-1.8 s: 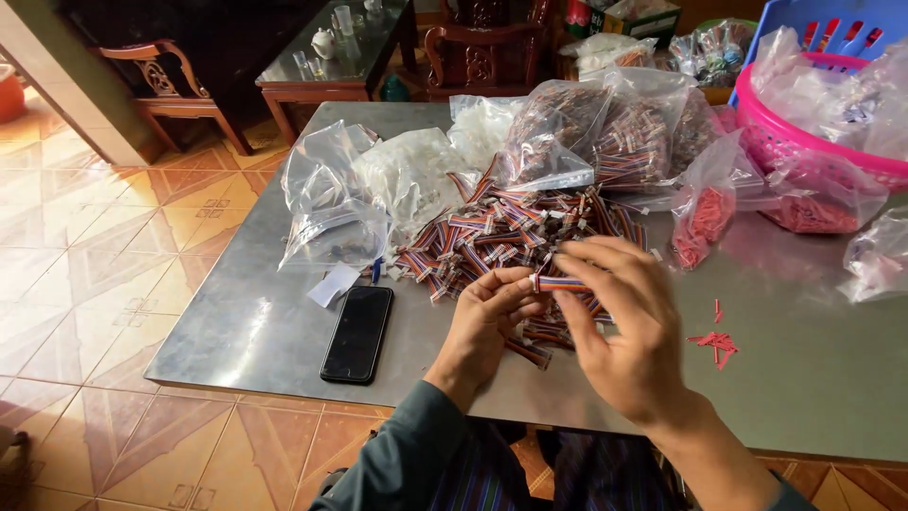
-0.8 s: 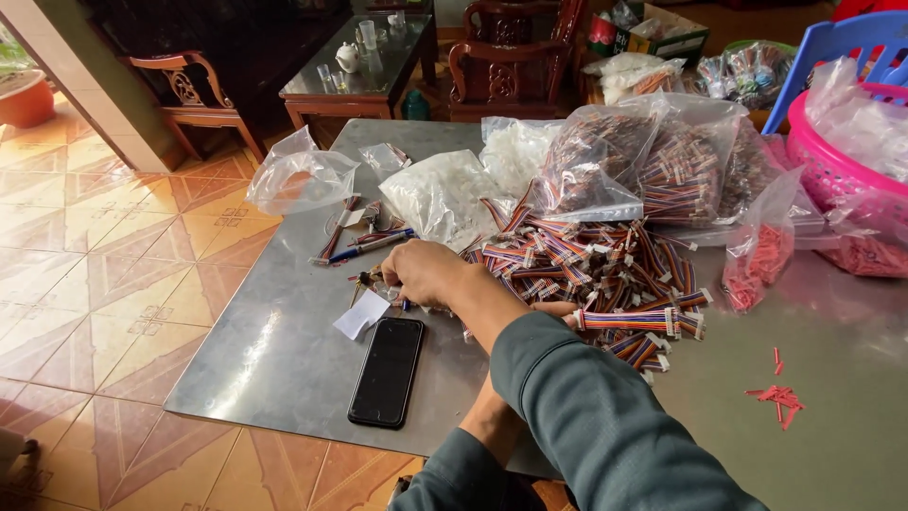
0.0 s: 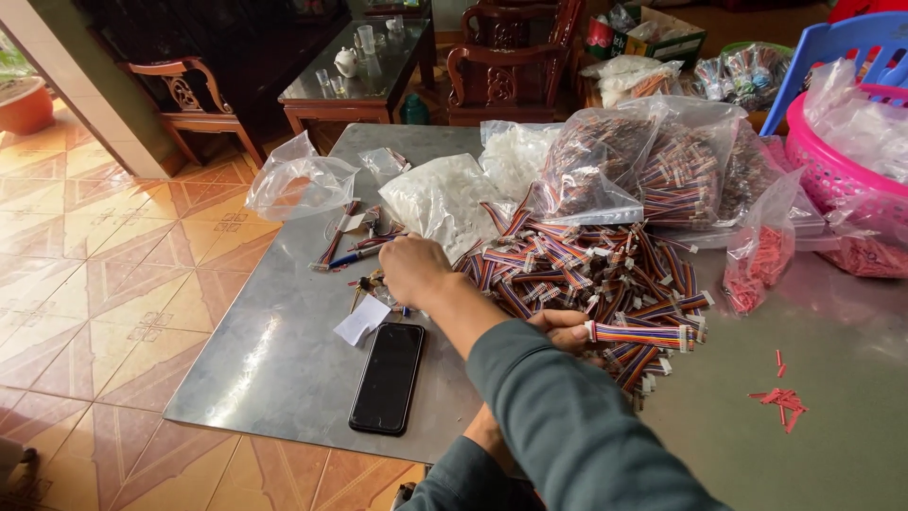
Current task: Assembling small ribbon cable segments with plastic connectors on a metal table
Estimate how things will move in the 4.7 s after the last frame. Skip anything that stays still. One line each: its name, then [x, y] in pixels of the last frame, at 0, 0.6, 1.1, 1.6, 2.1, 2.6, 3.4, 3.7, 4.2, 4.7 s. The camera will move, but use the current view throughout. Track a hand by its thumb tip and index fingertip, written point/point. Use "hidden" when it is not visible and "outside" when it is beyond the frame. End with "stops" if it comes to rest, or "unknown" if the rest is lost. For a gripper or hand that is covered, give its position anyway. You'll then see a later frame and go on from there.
striped ribbon cable with white connectors: [638, 335] [653, 350] [673, 371] [711, 419] [685, 409] [686, 413] outside outside outside outside
small black tool with white tip: hidden [420, 211] [693, 355] [672, 392] [640, 386] [648, 391] outside outside [860, 380] [799, 378]
pile of striped ribbon cables: [585, 273] [585, 273] [585, 273] [585, 273] [585, 273] [585, 273] [585, 273] [559, 296] [547, 304] [564, 310]
left hand: [586, 333]/[582, 320] [586, 338]/[587, 328] [597, 349]/[594, 331] [629, 379]/[629, 363] [631, 387]/[631, 376] [634, 389]/[631, 376] [680, 406]/[684, 352] [654, 376]/[645, 320] [592, 374]/[613, 328] [589, 432]/[590, 343]
right hand: [386, 280]/[394, 272] [413, 236]/[414, 207] [681, 351]/[670, 362] [660, 388]/[681, 414] [644, 393]/[661, 415] [648, 394]/[669, 419] [888, 393]/outside [902, 403]/outside [841, 391]/[834, 387] [807, 397]/[796, 378]

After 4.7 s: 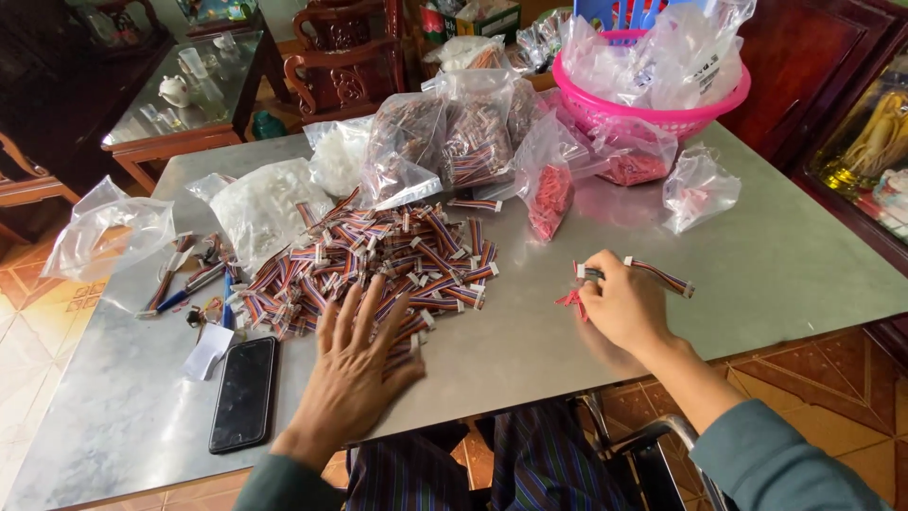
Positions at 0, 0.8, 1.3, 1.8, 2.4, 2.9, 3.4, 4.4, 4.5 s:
striped ribbon cable with white connectors: hidden hidden hidden [436, 217] [359, 336] [371, 342] [474, 308] [476, 324] [479, 328]
small black tool with white tip: [590, 273] [588, 270] [611, 262] [670, 229] [691, 197] [617, 200] [514, 332] [505, 321] [505, 329]
small crumpled clear plastic bag: [698, 189] [698, 189] [698, 189] [698, 189] [711, 160] stops
left hand: [427, 370]/[406, 294] [484, 273]/[492, 263] [491, 263]/[494, 251] [442, 222]/[444, 209] [340, 372]/[338, 371] [347, 367]/[344, 352] [465, 320]/[466, 306] [467, 326]/[471, 314] [468, 328]/[472, 317]
right hand: [597, 285]/[590, 273] [580, 282]/[575, 273] [613, 270]/[602, 249] [654, 237]/[646, 229] [686, 201]/[681, 192] [602, 202]/[595, 193] [498, 330]/[480, 299] [487, 332]/[486, 335] [492, 328]/[506, 343]

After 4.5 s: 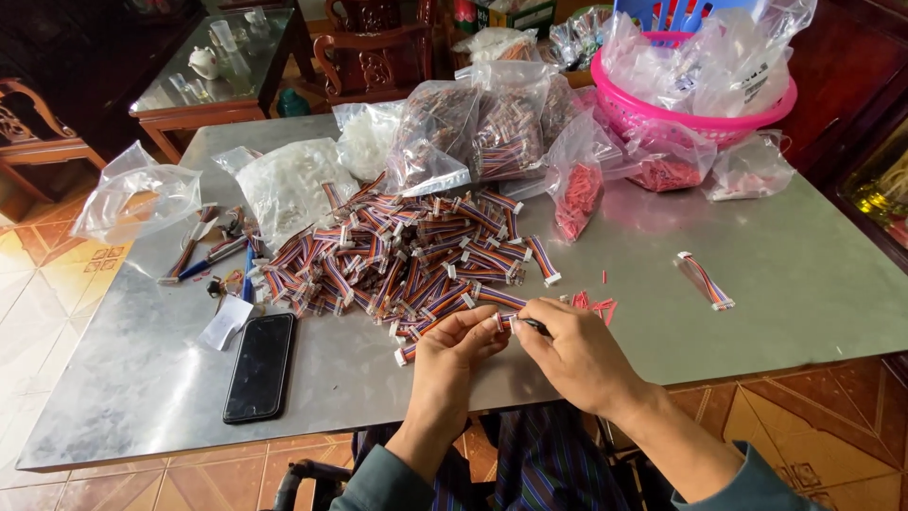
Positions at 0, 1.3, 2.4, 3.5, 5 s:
striped ribbon cable with white connectors: [505, 322] hidden [670, 257] stops
striped ribbon cable with white connectors: hidden hidden [508, 308] [514, 319] [664, 265]
small black tool with white tip: [532, 325] [652, 264] [543, 323] [533, 322] [629, 294]
left hand: [494, 321]/[497, 310] [455, 274]/[462, 269] [495, 313]/[497, 301] [505, 319]/[511, 311] [436, 239]/[453, 224]
right hand: [519, 323]/[531, 339] [635, 275]/[634, 259] [534, 324]/[520, 295] [526, 322]/[548, 336] [616, 315]/[616, 309]

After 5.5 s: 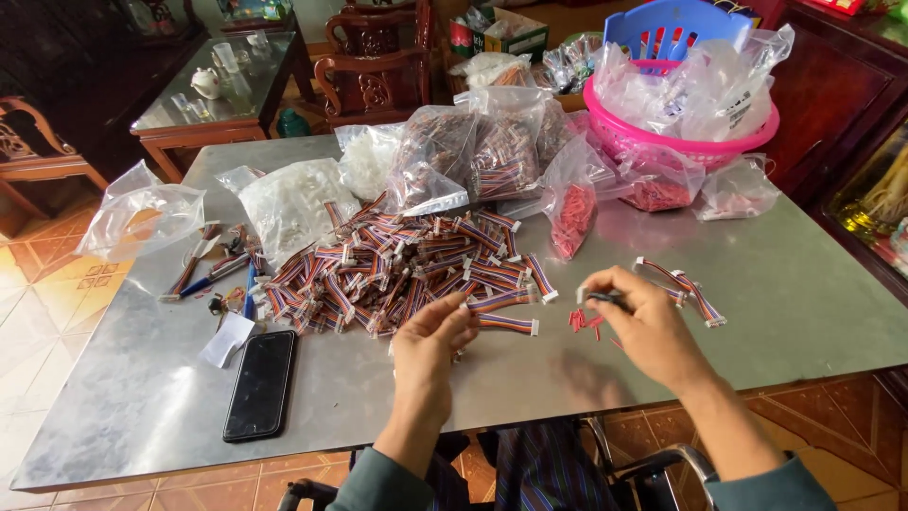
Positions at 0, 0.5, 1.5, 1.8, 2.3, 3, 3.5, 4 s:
striped ribbon cable with white connectors: [499, 299] [507, 325] [505, 333] [504, 332] [575, 322] [670, 308] stops
striped ribbon cable with white connectors: [541, 277] [541, 277] [541, 277] [541, 277] [541, 277] [535, 247] [520, 304] [496, 333]
small black tool with white tip: [603, 297] [538, 342] [529, 335] [516, 341] [622, 276] [621, 335] [557, 334] [519, 350]
left hand: [468, 311]/[465, 297] [491, 330]/[494, 314] [495, 333]/[501, 325] [502, 336]/[505, 328] [535, 297]/[543, 274] [522, 278]/[525, 271] [486, 323]/[484, 311] [488, 334]/[493, 322]
right hand: [593, 304]/[580, 295] [527, 332]/[514, 310] [523, 336]/[536, 351] [514, 340]/[531, 356] [617, 286]/[624, 287] [621, 336]/[620, 331] [534, 338]/[519, 317] [502, 345]/[495, 330]

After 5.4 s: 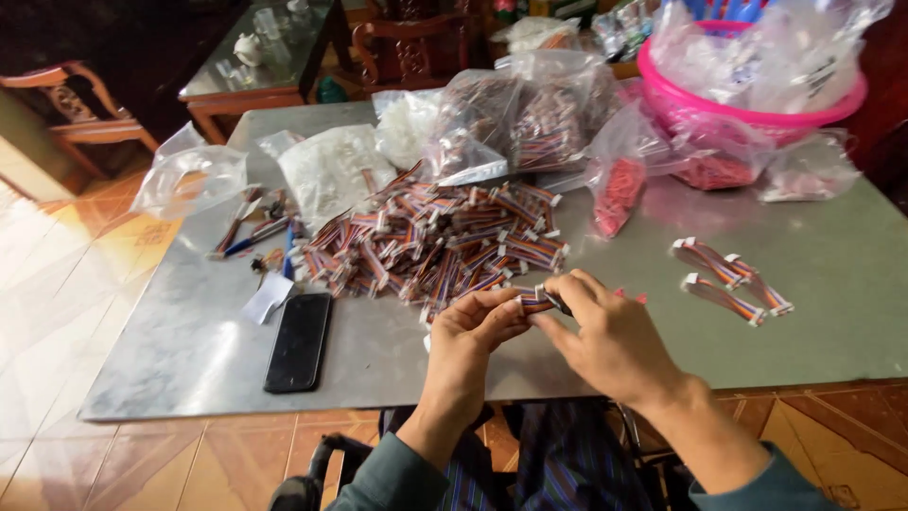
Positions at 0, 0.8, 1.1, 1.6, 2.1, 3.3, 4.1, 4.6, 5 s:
striped ribbon cable with white connectors: [528, 299] [721, 253] hidden hidden hidden hidden hidden hidden hidden
striped ribbon cable with white connectors: [524, 290] [524, 290] [524, 290] [537, 274] [550, 258] [546, 303] [538, 308] [539, 308] [630, 264]
small black tool with white tip: [555, 299] [730, 250] [656, 291] [647, 308] [651, 301] [563, 330] [564, 315] [550, 321] [645, 274]
left hand: [515, 304]/[518, 295] [268, 384]/[265, 346] [349, 348]/[342, 324] [570, 302]/[572, 293] [530, 243]/[536, 252] [527, 307]/[530, 293] [529, 309]/[533, 300] [535, 314]/[537, 305] [561, 281]/[563, 263]
right hand: [538, 320]/[549, 299] [703, 265]/[726, 258] [636, 303]/[637, 304] [633, 318]/[625, 305] [645, 303]/[630, 295] [557, 310]/[549, 294] [553, 315]/[559, 326] [549, 320]/[562, 334] [634, 276]/[636, 277]

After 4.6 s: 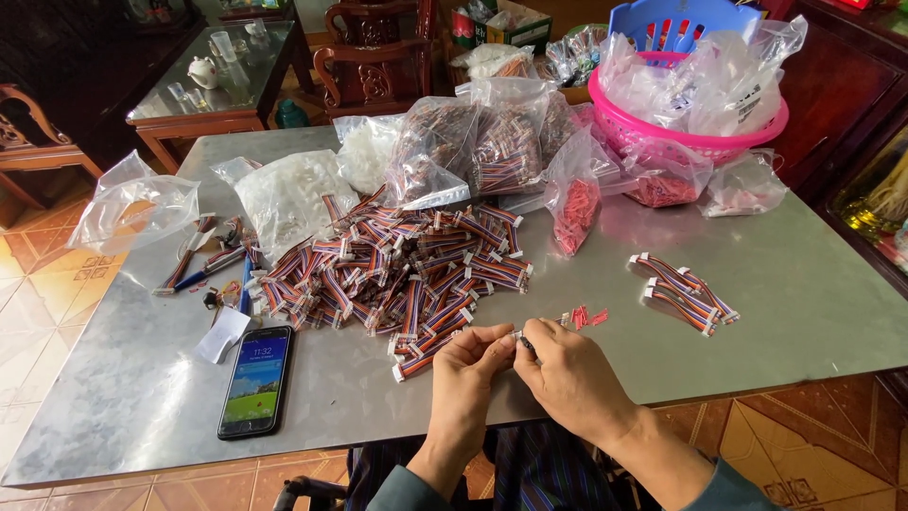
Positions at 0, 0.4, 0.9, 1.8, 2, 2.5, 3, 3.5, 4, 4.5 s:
striped ribbon cable with white connectors: [515, 336] [598, 290] [652, 284] stops
striped ribbon cable with white connectors: hidden hidden hidden hidden [495, 231] [528, 309] [518, 326] [510, 338] [516, 332] [518, 334]
small black tool with white tip: [526, 345] [614, 294] [625, 306] [617, 302] [615, 302] [567, 334] [543, 348] [527, 358] [538, 336] [530, 343]
left hand: [511, 338]/[513, 330] [535, 305]/[536, 286] [463, 263]/[482, 253] [461, 249]/[467, 245] [463, 243]/[468, 231] [493, 322]/[494, 308] [498, 330]/[500, 316] [505, 334]/[512, 322] [506, 334]/[508, 323] [514, 336]/[517, 328]
right hand: [525, 344]/[539, 357] [604, 297]/[605, 298] [608, 321]/[607, 306] [604, 311]/[594, 307] [607, 313]/[593, 303] [548, 335]/[533, 318] [533, 333]/[520, 309] [516, 343]/[503, 318] [536, 335]/[557, 355] [524, 343]/[545, 358]

